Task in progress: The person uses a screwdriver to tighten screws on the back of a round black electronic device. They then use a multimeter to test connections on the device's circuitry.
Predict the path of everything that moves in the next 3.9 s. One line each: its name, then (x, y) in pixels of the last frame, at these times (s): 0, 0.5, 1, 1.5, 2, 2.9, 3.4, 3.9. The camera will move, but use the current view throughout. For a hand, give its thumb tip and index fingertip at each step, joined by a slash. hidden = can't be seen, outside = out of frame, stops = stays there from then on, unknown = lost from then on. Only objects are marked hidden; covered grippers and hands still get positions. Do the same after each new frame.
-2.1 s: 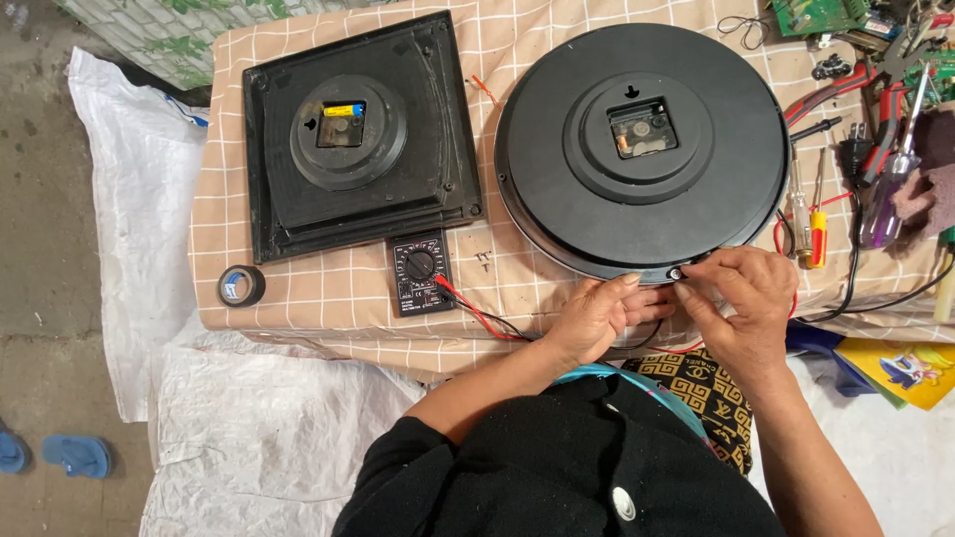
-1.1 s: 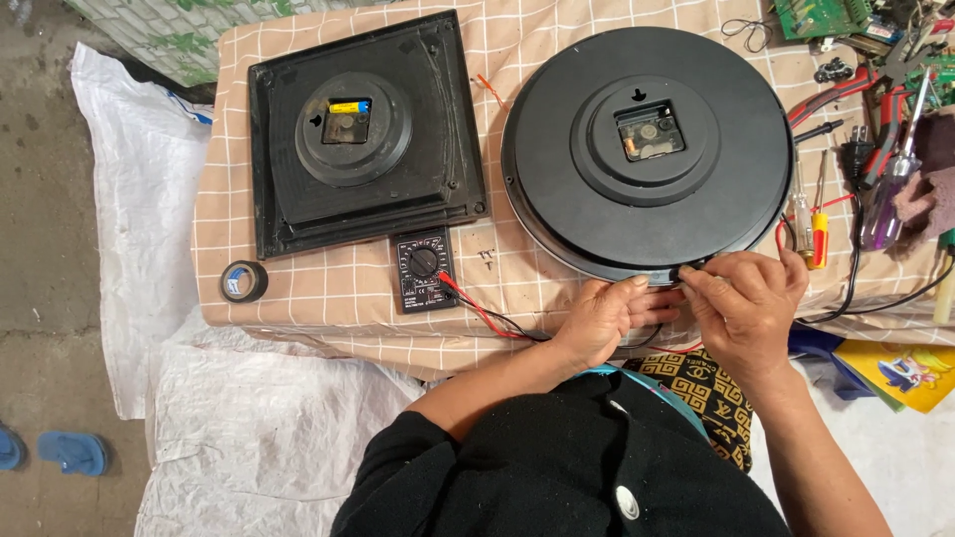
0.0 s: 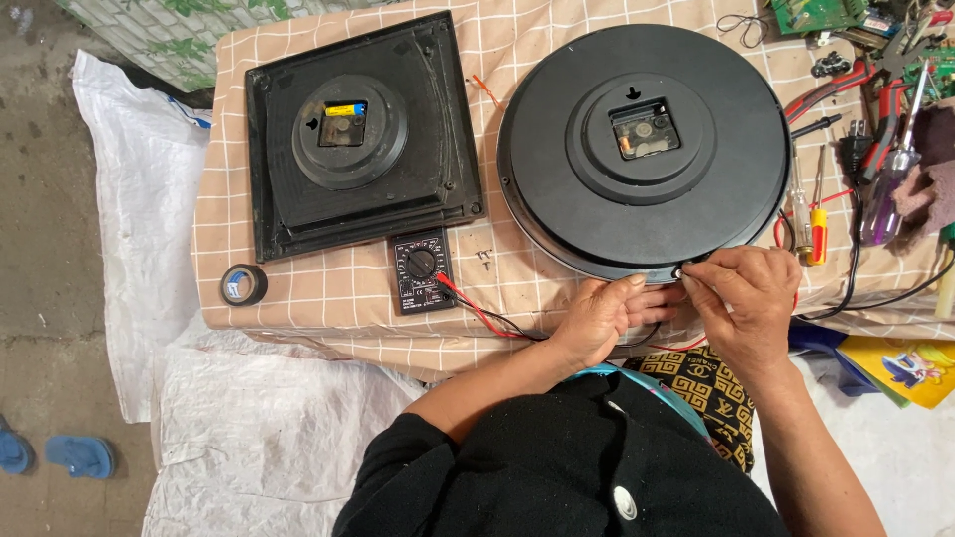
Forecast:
purple-handled screwdriver: (901, 160) (901, 160) (901, 160) (901, 160) (916, 156) hidden hidden (857, 240)
mauve cloth rag: (930, 169) (930, 169) (930, 169) (930, 169) outside outside stops
left hand: (641, 284)/(663, 277) (639, 284)/(661, 273) (639, 284)/(662, 273) (633, 279)/(634, 298) (632, 279)/(632, 291) (634, 275)/(652, 275) (634, 276)/(649, 277) (637, 278)/(646, 283)
right hand: (687, 276)/(685, 270) (687, 280)/(688, 270) (674, 280)/(690, 271) (857, 226)/(871, 201) (856, 228)/(899, 178) unknown

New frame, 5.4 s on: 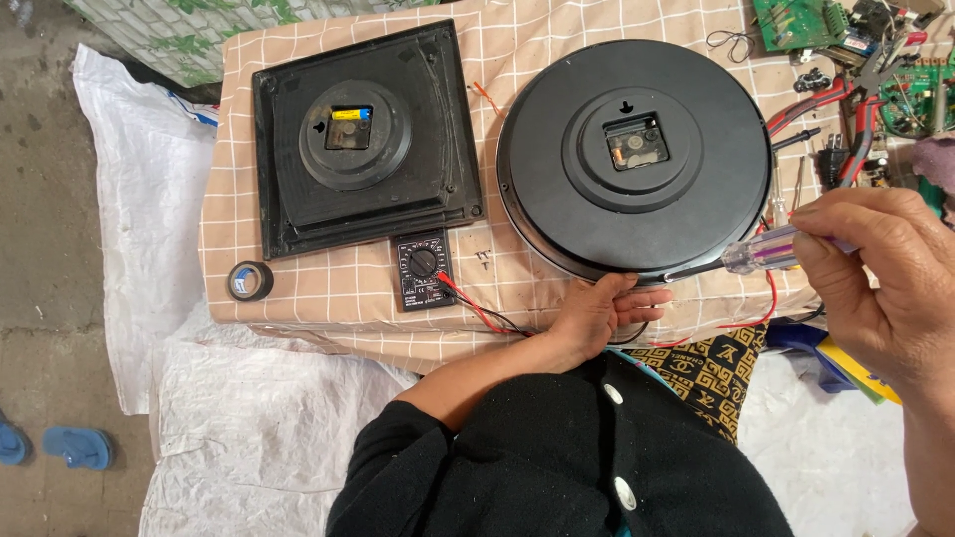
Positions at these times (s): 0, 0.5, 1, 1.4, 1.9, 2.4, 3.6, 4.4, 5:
purple-handled screwdriver: (749, 255) (741, 259) (707, 266) (703, 266) (708, 262) (716, 268) (712, 270) (685, 268) (697, 266)
left hand: (630, 282)/(632, 287) (631, 283)/(633, 287) (631, 283)/(628, 289) (631, 282)/(624, 292) (629, 281)/(629, 285) (630, 282)/(627, 286) (618, 273)/(639, 280) (627, 296)/(630, 286) (647, 285)/(656, 252)
right hand: (801, 234)/(811, 221) (795, 236)/(796, 227) (754, 287)/(718, 229) (762, 284)/(724, 241) (725, 264)/(762, 240) (757, 281)/(773, 219) (773, 288)/(755, 228) (745, 288)/(714, 235) (752, 278)/(731, 230)

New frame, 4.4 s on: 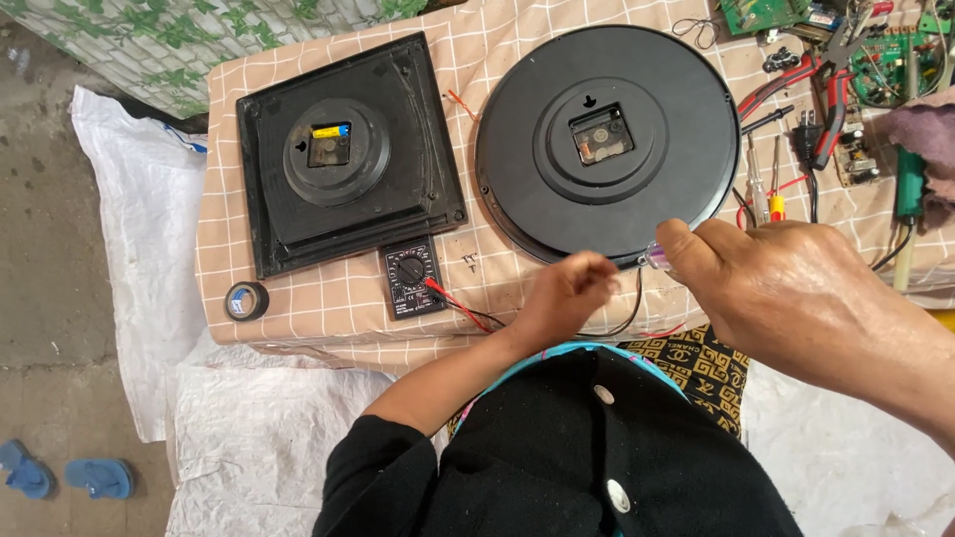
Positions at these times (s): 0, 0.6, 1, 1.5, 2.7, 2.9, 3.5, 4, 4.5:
left hand: (613, 288)/(615, 279) (630, 276)/(635, 242) (616, 285)/(637, 276) (627, 301)/(640, 292) (686, 286)/(707, 240) (686, 290)/(709, 228) (673, 290)/(711, 238) (679, 288)/(678, 264) (678, 294)/(705, 232)
right hand: (718, 271)/(683, 221) (724, 260)/(699, 215) (740, 245)/(719, 212) (730, 260)/(721, 241) (729, 282)/(687, 231) (733, 274)/(697, 237) (686, 271)/(732, 241) (676, 283)/(702, 232) (717, 286)/(716, 246)

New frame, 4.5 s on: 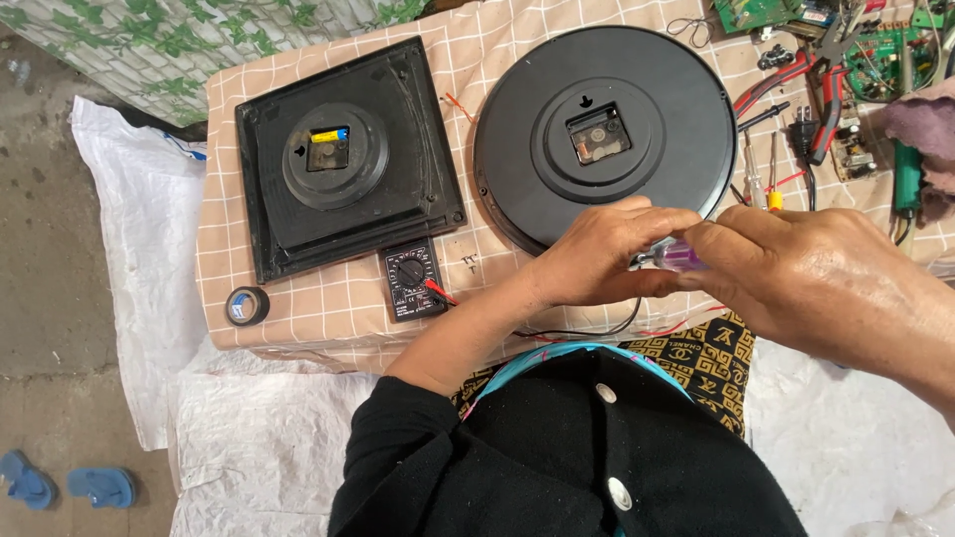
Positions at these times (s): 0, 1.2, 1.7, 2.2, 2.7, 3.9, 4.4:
left hand: (676, 288)/(700, 225) (676, 280)/(695, 238) (667, 285)/(700, 233) (664, 279)/(677, 255) (670, 279)/(696, 228) (684, 282)/(694, 252) (688, 288)/(714, 237)
right hand: (714, 278)/(712, 238) (676, 273)/(726, 237) (704, 274)/(696, 231) (690, 284)/(687, 234) (696, 264)/(719, 234) (668, 279)/(729, 235) (707, 277)/(710, 252)

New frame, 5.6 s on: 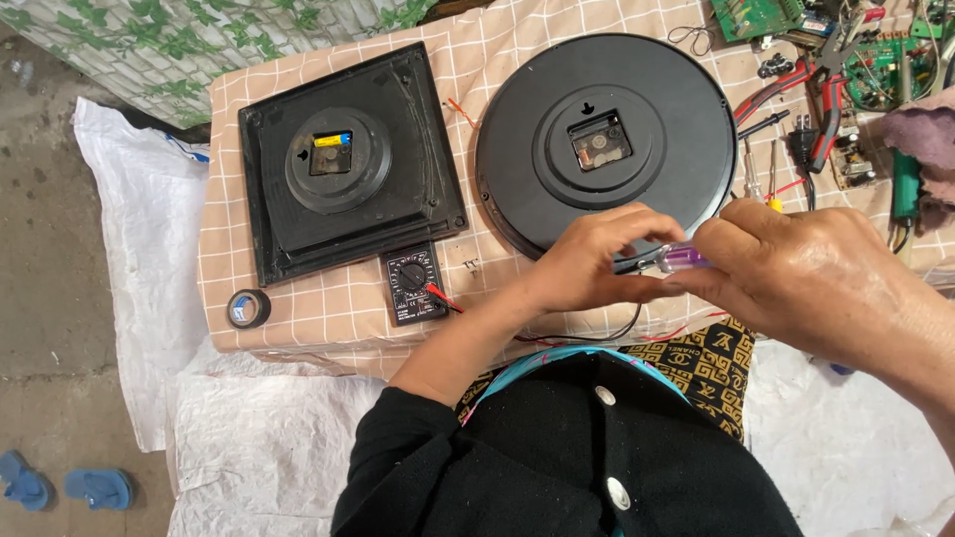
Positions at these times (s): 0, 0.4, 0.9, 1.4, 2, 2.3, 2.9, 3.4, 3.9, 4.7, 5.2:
purple-handled screwdriver: (670, 258) (661, 266) (666, 262) (669, 259) (673, 259) (678, 255) (684, 253) (685, 255) (683, 256) (827, 238) (887, 198)
left hand: (667, 293)/(682, 241) (679, 287)/(697, 248) (686, 292)/(693, 245) (691, 286)/(712, 233) (686, 281)/(712, 241) (667, 283)/(664, 227) (641, 277)/(637, 261) (640, 276)/(633, 264) (641, 273)/(634, 266) (646, 264)/(634, 260) (644, 276)/(643, 265)
right hand: (679, 274)/(729, 259) (703, 287)/(675, 236) (675, 279)/(725, 245) (725, 269)/(709, 235) (732, 268)/(694, 226) (718, 259)/(735, 241) (704, 255)/(744, 247) (712, 258)/(748, 251) (701, 264)/(743, 251) (899, 275)/(921, 243) outside/(943, 283)

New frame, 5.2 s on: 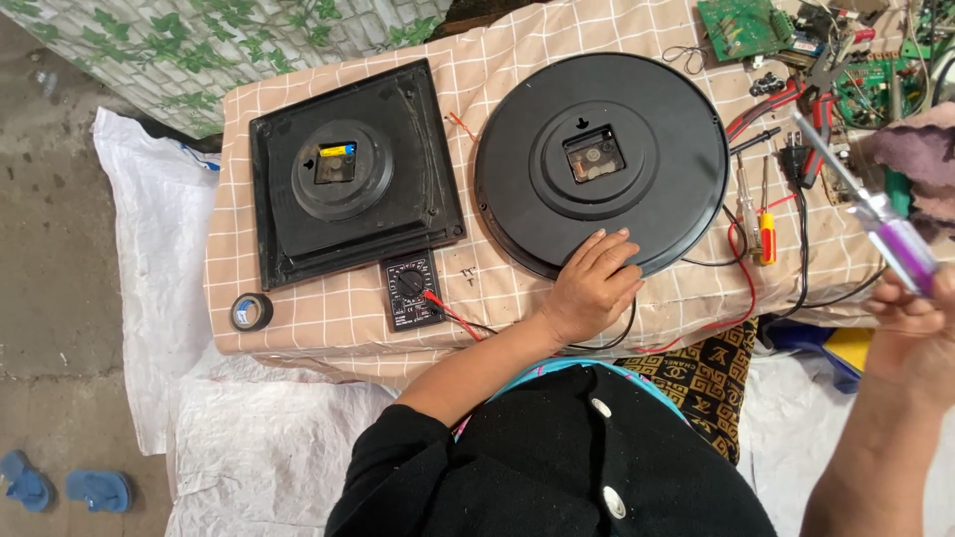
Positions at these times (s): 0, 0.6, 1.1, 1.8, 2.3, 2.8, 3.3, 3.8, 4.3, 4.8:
round black wall clock: (601, 169) (604, 169) (605, 167) (608, 167) (612, 173) (613, 176) (617, 175) (642, 175) (631, 193) (617, 190)
purple-handled screwdriver: (873, 210) (770, 175) (765, 169) (770, 162) (770, 162) (770, 162) (770, 162) hidden hidden hidden
left hand: (636, 283)/(635, 273) (633, 286)/(634, 278) (573, 222)/(557, 184) (544, 104)/(512, 76) (517, 83)/(515, 97) (527, 91)/(529, 101) (507, 101)/(513, 115) (496, 180)/(505, 173) (504, 250)/(501, 240) (505, 261)/(498, 259)
right hand: (946, 280)/(931, 294) (804, 226)/(826, 226) (776, 228)/(802, 206) (688, 291)/(701, 257) (688, 287)/(691, 261) (684, 280)/(693, 262) (697, 267)/(724, 241) (783, 204)/(778, 154) (760, 149)/(757, 124) (736, 139)/(722, 111)

